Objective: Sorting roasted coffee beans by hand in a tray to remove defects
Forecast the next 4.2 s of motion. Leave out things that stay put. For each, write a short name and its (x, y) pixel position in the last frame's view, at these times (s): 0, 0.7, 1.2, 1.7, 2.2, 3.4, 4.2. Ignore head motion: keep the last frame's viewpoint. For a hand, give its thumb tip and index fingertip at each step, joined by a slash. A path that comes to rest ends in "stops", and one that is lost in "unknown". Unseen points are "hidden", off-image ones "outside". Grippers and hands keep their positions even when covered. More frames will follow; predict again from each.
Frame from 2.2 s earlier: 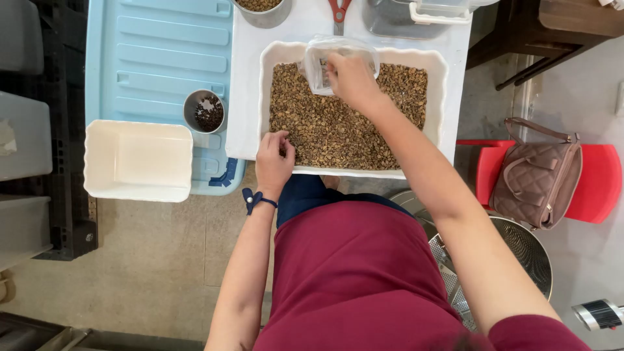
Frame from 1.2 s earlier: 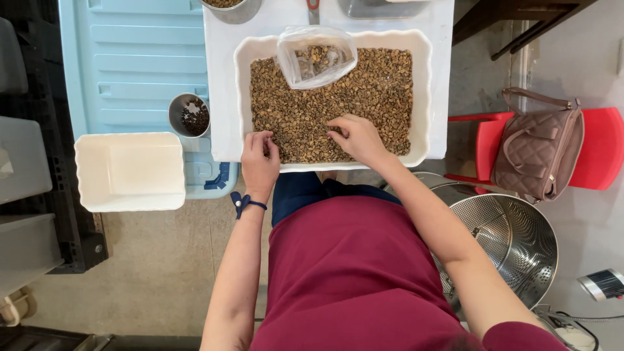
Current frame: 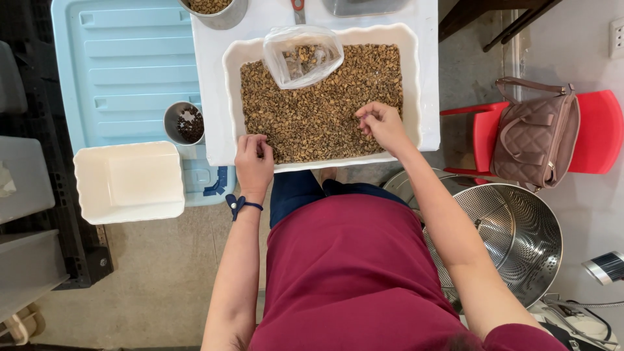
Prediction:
right hand: (365, 117)/(358, 116) (336, 102)/(333, 102) (368, 102)/(359, 109) (344, 101)/(337, 97) (359, 95)/(349, 98) (343, 117)/(340, 114) (341, 123)/(338, 124)

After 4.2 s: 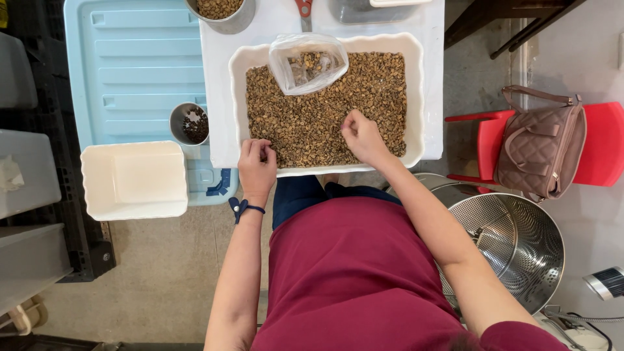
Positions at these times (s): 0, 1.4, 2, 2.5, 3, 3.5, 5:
right hand: (344, 130)/(341, 130) (333, 142)/(328, 140) (340, 132)/(334, 138) (332, 155)/(327, 151) (327, 152)/(327, 148) (341, 142)/(338, 148) (336, 142)/(332, 143)

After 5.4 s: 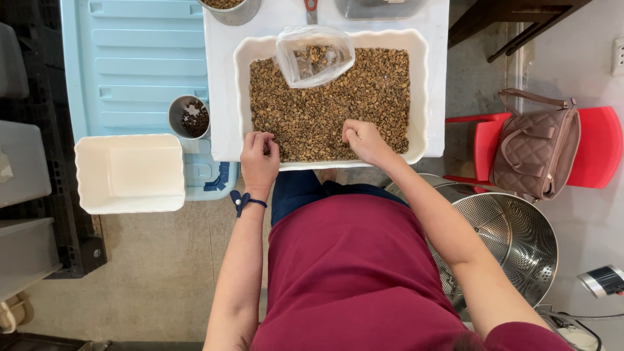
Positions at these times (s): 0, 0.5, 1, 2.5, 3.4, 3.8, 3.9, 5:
right hand: (350, 133)/(341, 140) (336, 152)/(332, 152) (348, 137)/(348, 138) (343, 143)/(339, 147) (365, 92)/(360, 95) (366, 98)/(355, 103) (360, 106)/(351, 104) (350, 106)/(346, 103)

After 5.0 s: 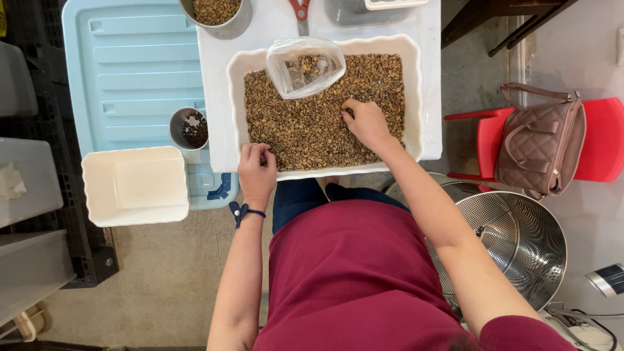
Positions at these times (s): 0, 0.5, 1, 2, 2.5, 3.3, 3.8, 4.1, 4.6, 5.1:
light brown coffee bean: hidden hidden hidden hidden hidden (353, 108) (344, 120) (341, 121) hidden hidden
right hand: (345, 113)/(341, 110) (352, 107)/(349, 110) (351, 116)/(350, 123) (337, 136)/(332, 133) (334, 134)/(333, 133) (356, 110)/(351, 112) (347, 117)/(343, 120) (343, 119)/(340, 121) (293, 66)/(293, 69) (364, 71)/(359, 64)

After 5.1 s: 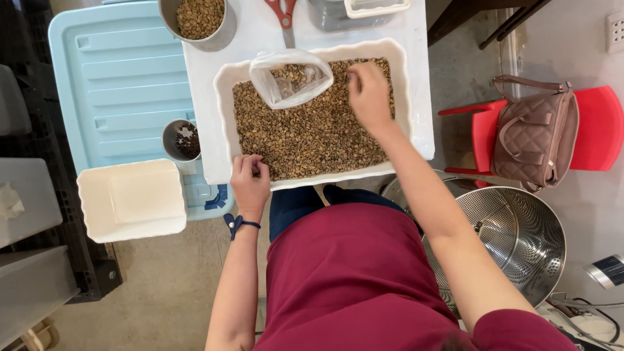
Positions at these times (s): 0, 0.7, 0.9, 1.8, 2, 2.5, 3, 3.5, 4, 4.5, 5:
right hand: (352, 76)/(345, 70) (320, 126)/(324, 122) (306, 134)/(307, 129) (361, 96)/(361, 96) (360, 100)/(362, 94) (349, 116)/(338, 117) (338, 125)/(337, 128) (324, 137)/(316, 143) (317, 145)/(311, 143) (323, 135)/(316, 143) (314, 142)/(306, 141)

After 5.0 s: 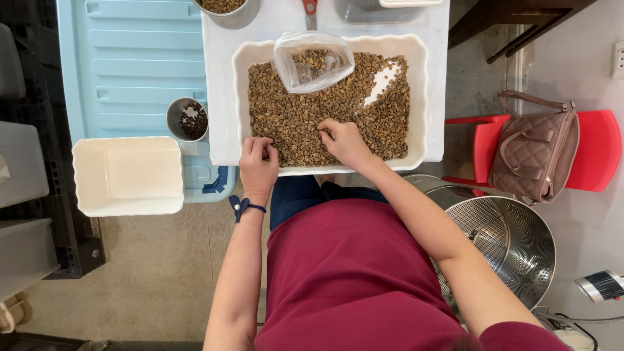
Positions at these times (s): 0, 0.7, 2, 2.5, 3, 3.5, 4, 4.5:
right hand: (326, 133)/(317, 131) (321, 129)/(317, 130) (323, 149)/(324, 147) (336, 139)/(330, 144) (329, 145)/(325, 138) (330, 142)/(329, 140) (353, 132)/(349, 130) (353, 127)/(354, 124)

